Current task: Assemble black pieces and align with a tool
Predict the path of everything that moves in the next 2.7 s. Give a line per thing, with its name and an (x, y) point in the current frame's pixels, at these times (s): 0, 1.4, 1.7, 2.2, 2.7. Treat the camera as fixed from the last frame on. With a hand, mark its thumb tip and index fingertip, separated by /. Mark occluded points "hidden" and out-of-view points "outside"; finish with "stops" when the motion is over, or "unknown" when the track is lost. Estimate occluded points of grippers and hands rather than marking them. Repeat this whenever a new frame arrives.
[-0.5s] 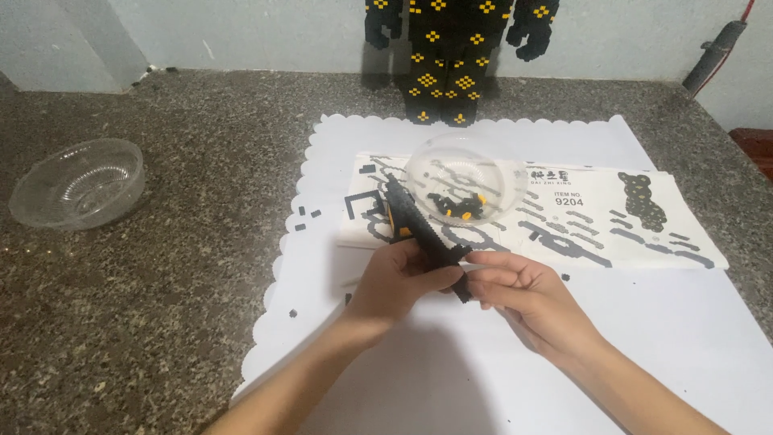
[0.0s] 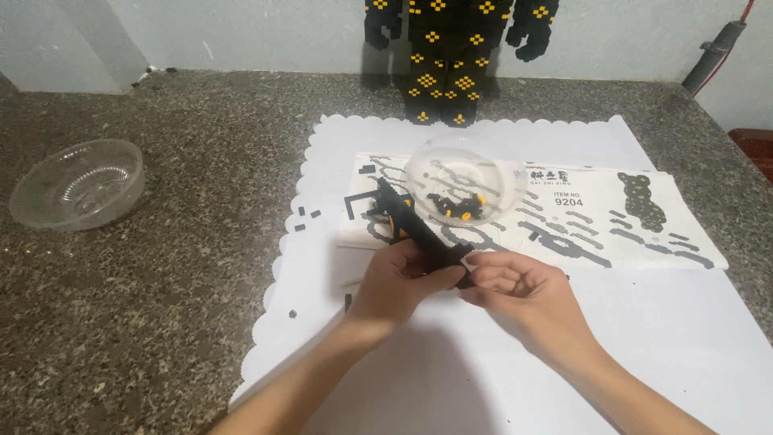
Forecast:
long black cross-shaped brick assembly: (423, 237) (464, 318) (460, 303) (467, 288) (469, 289)
small beige plastic brick tool: hidden (424, 261) (424, 261) (409, 241) (438, 276)
small black brick strip: hidden (400, 260) (400, 260) (412, 252) (416, 260)
left hand: (456, 271)/(456, 262) (437, 308)/(466, 302) (407, 274)/(398, 258) (391, 239)/(389, 203) (416, 282)/(425, 274)
right hand: (467, 297)/(465, 263) (464, 291)/(458, 257) (451, 313)/(450, 285) (461, 302)/(458, 266) (462, 303)/(459, 268)

